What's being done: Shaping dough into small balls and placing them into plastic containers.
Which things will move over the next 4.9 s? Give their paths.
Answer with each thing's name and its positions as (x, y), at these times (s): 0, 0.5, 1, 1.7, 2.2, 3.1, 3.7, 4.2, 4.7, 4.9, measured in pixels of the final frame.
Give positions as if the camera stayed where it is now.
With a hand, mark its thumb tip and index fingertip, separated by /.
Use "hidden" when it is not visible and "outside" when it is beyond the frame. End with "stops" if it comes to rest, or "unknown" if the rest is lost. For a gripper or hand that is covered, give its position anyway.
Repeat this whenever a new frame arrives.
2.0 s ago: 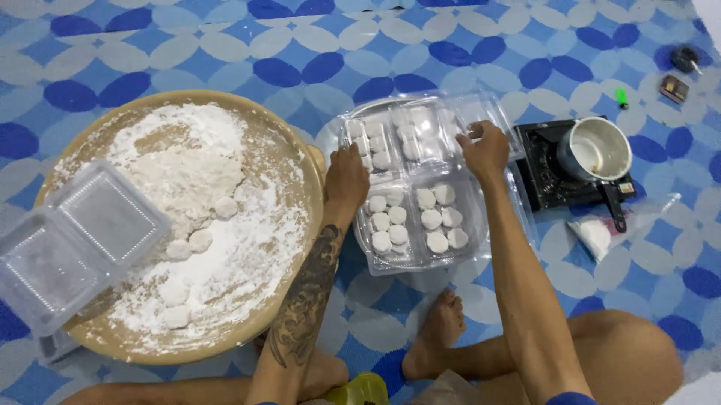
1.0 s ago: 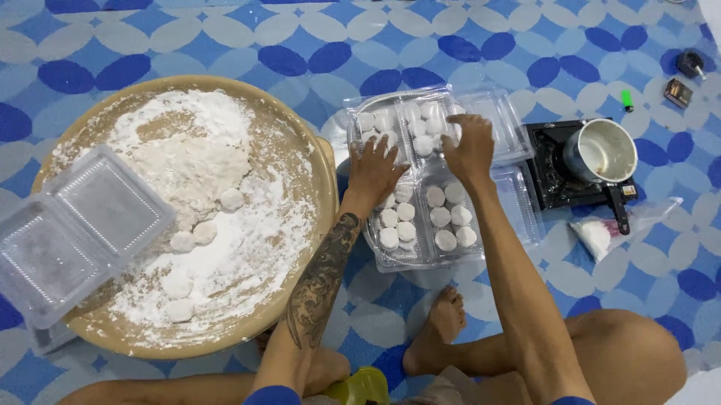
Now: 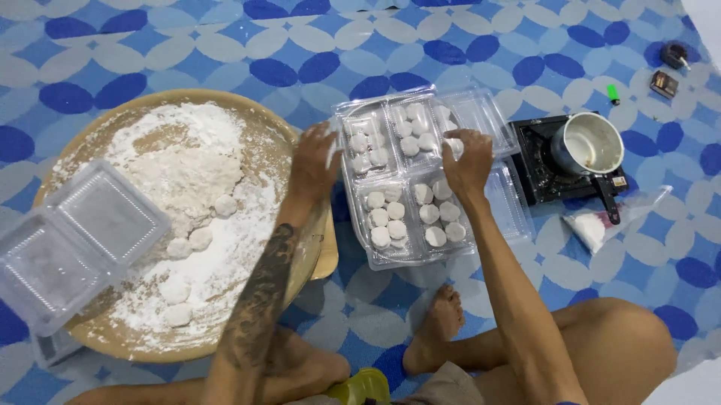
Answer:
stack of empty plastic containers: (72, 245) (72, 245) (88, 244) outside (23, 306) (20, 317) stops
small dough ball: (175, 291) (175, 291) (175, 291) (175, 291) (175, 291) (206, 283) (302, 201) (365, 147) (352, 131) (343, 132)
small dough ball: (178, 247) (178, 247) (178, 247) (178, 247) (178, 247) (178, 247) (167, 251) (171, 246) (165, 241) (173, 225)
left hand: (344, 153)/(337, 133) (111, 221)/(90, 194) (60, 269)/(21, 273) outside (23, 351)/(6, 377) (95, 280)/(101, 269) (178, 266)/(169, 254) (183, 251)/(177, 245) (171, 244)/(167, 239) (180, 230)/(168, 218)
right hand: (446, 146)/(446, 137) (365, 166)/(363, 154) (179, 204)/(191, 194) (31, 199)/(24, 185) (8, 281)/(1, 255) (211, 296)/(200, 281) (300, 206)/(302, 192) (362, 153)/(366, 143) (349, 139)/(357, 125) (348, 131)/(353, 120)

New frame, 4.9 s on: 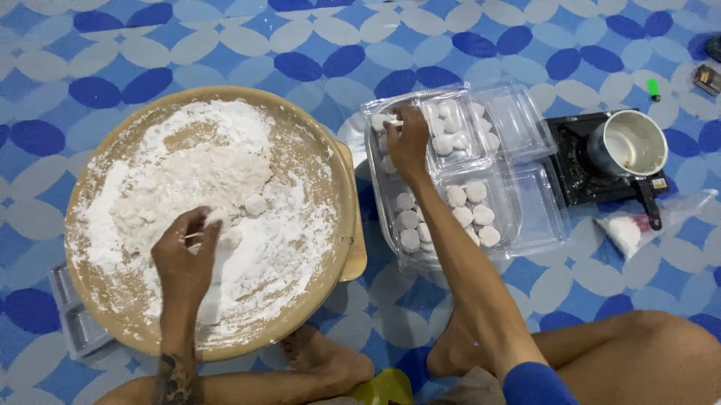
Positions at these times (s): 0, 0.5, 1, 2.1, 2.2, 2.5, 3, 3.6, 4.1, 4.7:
small dough ball: (216, 218) (340, 176) (420, 115) (388, 127) stops
small dough ball: (255, 205) (255, 205) (255, 205) (246, 220) (251, 219) (346, 162) (396, 131) (375, 149) stops
left hand: (219, 222)/(208, 209) (304, 209)/(295, 187) (243, 256)/(235, 238) (251, 229)/(244, 217) (253, 228)/(245, 215) (232, 245)/(222, 229) (225, 269)/(216, 253) (234, 243)/(235, 233) (234, 238)/(227, 220) (247, 236)/(240, 219)
right hand: (387, 121)/(392, 109) (347, 172)/(349, 167) (421, 116)/(423, 105) (258, 216)/(264, 212) (260, 219)/(266, 214) (349, 156)/(359, 146) (400, 129)/(402, 117) (258, 236)/(255, 226) (246, 234)/(253, 231) (257, 229)/(263, 221)

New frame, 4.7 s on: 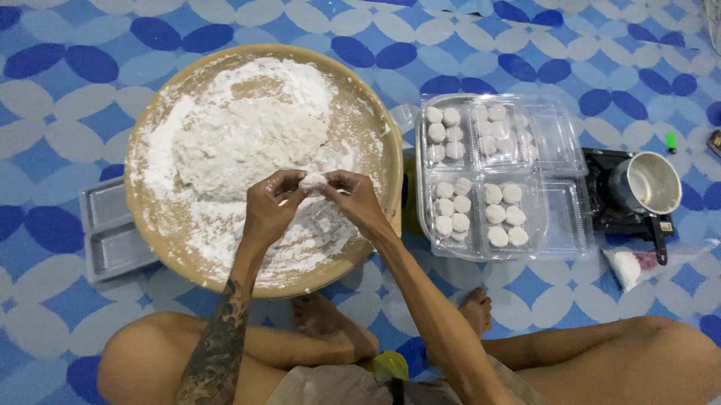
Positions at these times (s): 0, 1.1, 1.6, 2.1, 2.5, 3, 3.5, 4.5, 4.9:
stack of empty plastic containers: (110, 230) (110, 230) (110, 230) (110, 230) (110, 230) (110, 230) (110, 230) (110, 230) (144, 230)
small dough ball: (312, 181) (453, 134) stops
small dough ball: hidden (256, 246) (293, 184) (289, 183) (292, 181) (295, 180) (361, 169) (441, 146) (441, 146)
left hand: (309, 191)/(305, 175) (265, 262)/(259, 246) (287, 191)/(284, 178) (278, 188)/(274, 177) (278, 183)/(275, 176) (288, 181)/(282, 172) (347, 189)/(338, 171) (36, 265)/(29, 278) (154, 262)/(158, 281)
right hand: (319, 187)/(322, 182) (418, 144)/(411, 147) (295, 195)/(294, 196) (288, 186)/(293, 174) (289, 185)/(298, 173) (294, 186)/(302, 175) (364, 169)/(373, 157) (87, 289)/(82, 269) (160, 287)/(177, 270)

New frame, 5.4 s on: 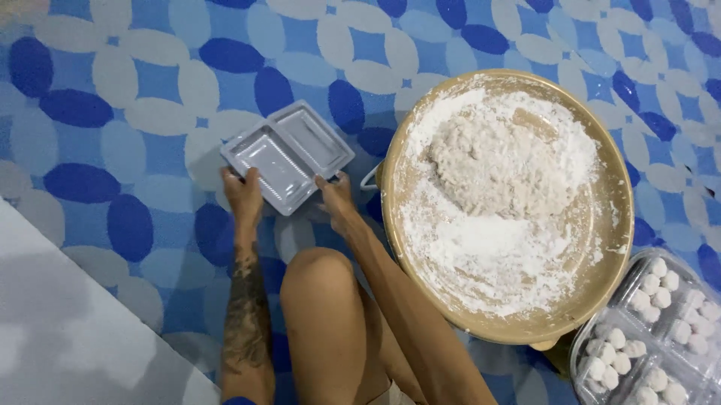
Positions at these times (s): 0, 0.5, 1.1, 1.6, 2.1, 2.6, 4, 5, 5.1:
stack of empty plastic containers: (287, 156) (320, 53) outside outside outside outside hidden hidden hidden
clear hinged plastic container: (685, 313) hidden hidden hidden hidden hidden (694, 325) (715, 341) (715, 341)
left hand: (258, 170)/(241, 167) (226, 79)/(225, 42) outside outside outside outside (628, 282)/(626, 270) (510, 211)/(526, 186) (481, 185)/(490, 154)
right hand: (315, 175)/(339, 173) (455, 100)/(429, 90) outside outside outside outside (674, 337)/(679, 325) (681, 353)/(685, 341) (636, 310)/(641, 298)

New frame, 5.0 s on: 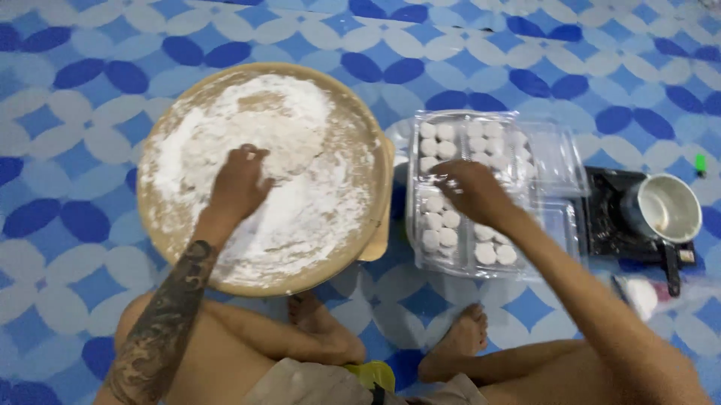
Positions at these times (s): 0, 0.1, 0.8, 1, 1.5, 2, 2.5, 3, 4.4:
small piece of dough: hidden hidden hidden hidden (226, 125) (232, 124) (238, 106) (244, 113) (310, 186)
left hand: (270, 181)/(267, 155) (237, 179)/(226, 153) (233, 179)/(201, 141) (231, 180)/(207, 141) (237, 173)/(210, 145) (241, 170)/(221, 140) (237, 175)/(217, 145) (236, 177)/(219, 151) (227, 160)/(181, 118)
right hand: (440, 185)/(432, 175) (384, 182)/(380, 171) (272, 133)/(260, 111) (233, 149)/(221, 124) (229, 129)/(224, 122) (248, 133)/(226, 121) (246, 114)/(233, 105) (232, 126)/(241, 113) (311, 189)/(310, 184)

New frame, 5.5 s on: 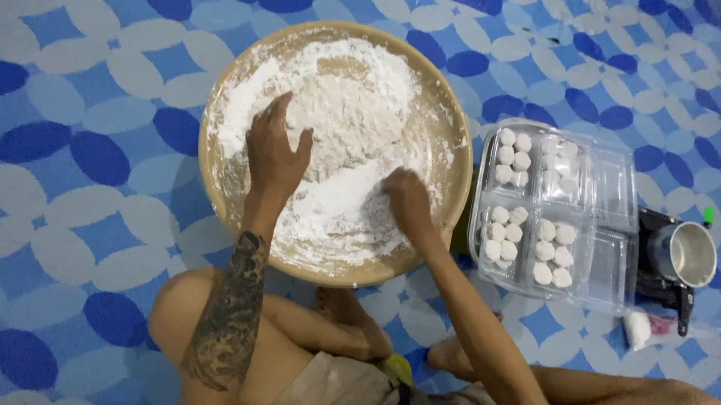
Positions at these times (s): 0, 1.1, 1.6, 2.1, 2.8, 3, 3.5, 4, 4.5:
small piece of dough: (386, 186) (391, 164) (403, 185) (402, 173) (386, 190) (382, 193) (377, 186) (419, 96) (404, 103)
left hand: (308, 132)/(292, 96) (336, 156)/(335, 123) (335, 154)/(333, 123) (332, 154)/(327, 120) (334, 159)/(330, 123) (334, 160)/(334, 126) (338, 161)/(338, 128) (341, 158)/(340, 123) (344, 157)/(343, 122)
right hand: (389, 187)/(383, 192) (386, 165)/(384, 163) (394, 184)/(400, 178) (394, 173)/(398, 178) (380, 193)/(384, 195) (375, 202)/(374, 201) (376, 198)/(374, 182) (414, 104)/(426, 96) (404, 108)/(408, 102)

